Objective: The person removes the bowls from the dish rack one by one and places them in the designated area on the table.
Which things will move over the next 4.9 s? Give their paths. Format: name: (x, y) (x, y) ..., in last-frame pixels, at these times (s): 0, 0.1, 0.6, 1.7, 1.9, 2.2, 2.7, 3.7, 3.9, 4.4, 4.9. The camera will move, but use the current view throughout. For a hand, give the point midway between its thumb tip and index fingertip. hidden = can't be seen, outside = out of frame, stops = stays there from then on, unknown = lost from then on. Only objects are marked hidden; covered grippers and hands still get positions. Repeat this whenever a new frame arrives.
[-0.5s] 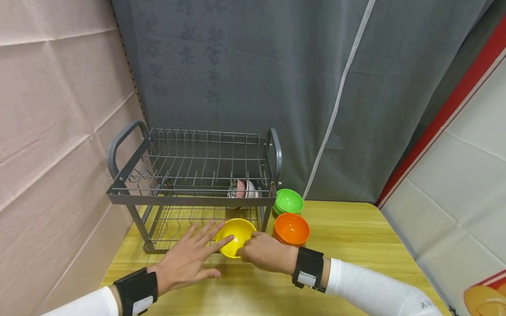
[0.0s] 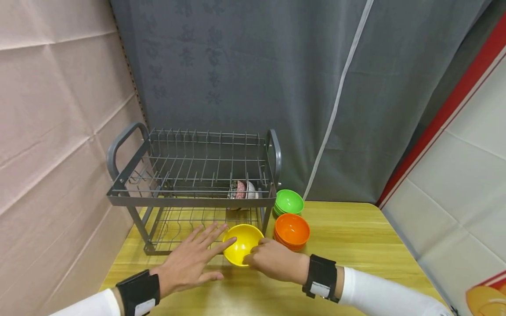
yellow bowl: (243, 244) (246, 246) (257, 248) (285, 241) (291, 235) (300, 228) (319, 211) (332, 210) (329, 211) (324, 217) (325, 220)
left hand: (231, 260) (232, 260) (236, 264) (261, 270) (265, 272) (272, 277) (275, 278) (280, 286) (281, 288) stops
right hand: (253, 271) (254, 273) (265, 276) (290, 268) (295, 262) (304, 252) (318, 235) (330, 227) (327, 227) (322, 233) (322, 236)

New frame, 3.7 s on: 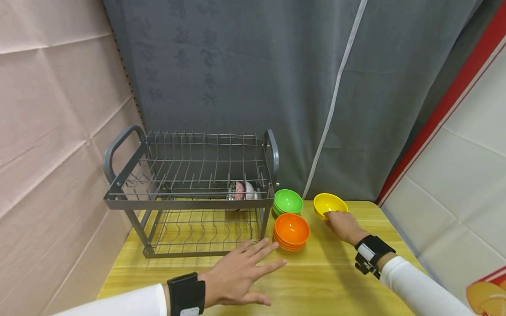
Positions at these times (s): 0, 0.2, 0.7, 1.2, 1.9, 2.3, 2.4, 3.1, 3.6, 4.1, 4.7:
yellow bowl: (330, 208) (327, 209) (322, 216) stops
left hand: (281, 285) (281, 287) (281, 289) (281, 289) (285, 293) (286, 293) (285, 293) (280, 287) (272, 280) (265, 273) (256, 266)
right hand: (328, 225) (326, 226) (321, 232) (321, 235) (321, 225) (319, 219) (317, 219) (304, 230) (296, 239) (289, 250) (278, 270)

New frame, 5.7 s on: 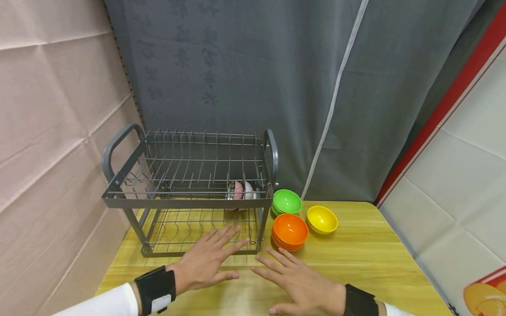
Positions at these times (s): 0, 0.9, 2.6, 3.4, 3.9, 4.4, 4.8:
left hand: (246, 259) (240, 241) (237, 198) (236, 203) (233, 197) (227, 199) (229, 203)
right hand: (262, 292) (258, 294) (249, 294) stops

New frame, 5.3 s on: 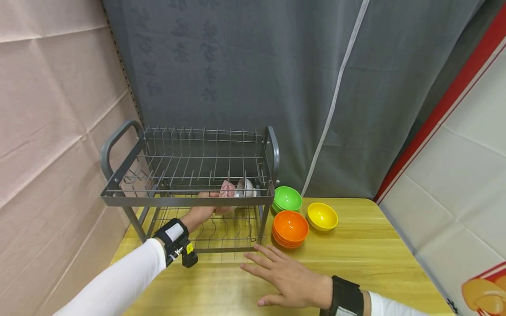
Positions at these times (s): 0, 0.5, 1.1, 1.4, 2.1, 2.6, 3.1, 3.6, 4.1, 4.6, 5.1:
pink bowl with floral interior: (227, 197) (227, 204) (224, 212) (221, 216) (221, 225) (221, 228) (225, 232) (230, 236) stops
left hand: (226, 205) (222, 212) (221, 216) (221, 221) (223, 241) (221, 248) (219, 254) (226, 259) (225, 263) (225, 262) (229, 260)

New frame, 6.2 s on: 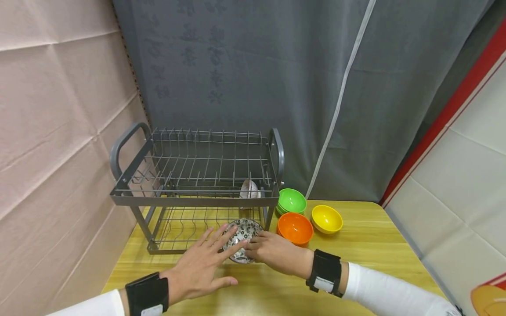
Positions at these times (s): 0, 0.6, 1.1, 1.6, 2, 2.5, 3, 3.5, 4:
pink bowl with floral interior: (244, 241) (255, 250) (268, 252) (283, 251) (295, 249) (315, 246) (335, 246) (352, 252) (353, 262)
left hand: (243, 263) (247, 266) (254, 268) (265, 271) (278, 273) (287, 269) (298, 274) (311, 285) (316, 290)
right hand: (253, 260) (264, 268) (274, 272) (289, 273) (302, 270) (320, 269) (337, 270) (352, 275) (353, 284)

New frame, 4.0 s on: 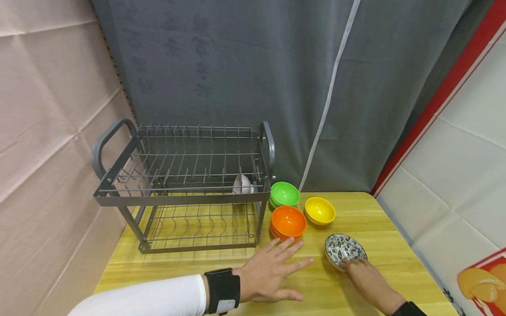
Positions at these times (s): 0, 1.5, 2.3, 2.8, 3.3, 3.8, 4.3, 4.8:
left hand: (311, 281) (304, 280) (297, 271) (287, 264) (271, 260) (262, 255) (252, 251) (244, 248)
right hand: (346, 273) (338, 271) (329, 253) (317, 251) (301, 253) (287, 258) (272, 264) (258, 270)

